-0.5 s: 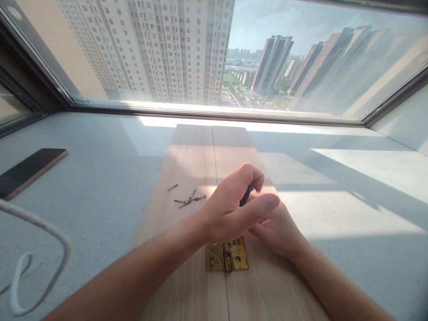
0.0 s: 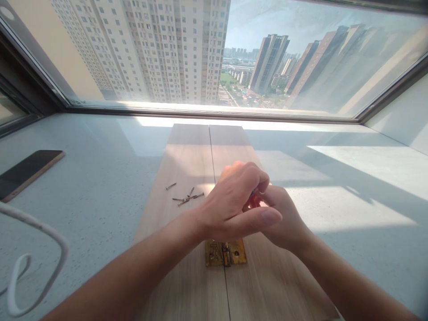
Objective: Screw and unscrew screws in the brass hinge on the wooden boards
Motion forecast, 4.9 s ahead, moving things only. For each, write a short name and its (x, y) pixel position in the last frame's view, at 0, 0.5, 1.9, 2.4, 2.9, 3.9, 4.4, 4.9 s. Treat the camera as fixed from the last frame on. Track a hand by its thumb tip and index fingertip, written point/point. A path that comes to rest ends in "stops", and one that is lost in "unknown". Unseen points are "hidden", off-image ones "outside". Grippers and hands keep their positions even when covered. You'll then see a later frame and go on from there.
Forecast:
dark-handled screwdriver: (255, 198) (267, 190) (251, 195) (240, 201) (239, 202) (237, 205) stops
left hand: (289, 218)/(263, 200) (231, 210)/(232, 201) (230, 207)/(232, 213) (238, 208)/(236, 208) (236, 205)/(235, 211) (176, 173)/(169, 158) (172, 182)/(166, 164) (172, 182)/(167, 164)
right hand: (239, 204)/(252, 210) (257, 194)/(256, 189) (256, 195)/(268, 204) (254, 195)/(257, 204) (253, 198)/(252, 208) (252, 197)/(257, 204) (252, 198)/(255, 205) (251, 201)/(245, 210)

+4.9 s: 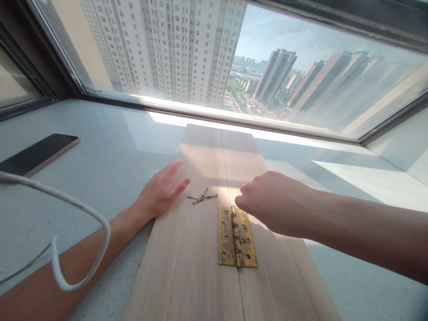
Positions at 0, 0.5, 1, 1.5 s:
dark-handled screwdriver: (253, 210) (252, 210) (256, 210) (263, 213)
right hand: (270, 208)/(264, 215) (274, 207)/(271, 217) (272, 214)/(258, 211) (274, 219)/(261, 216)

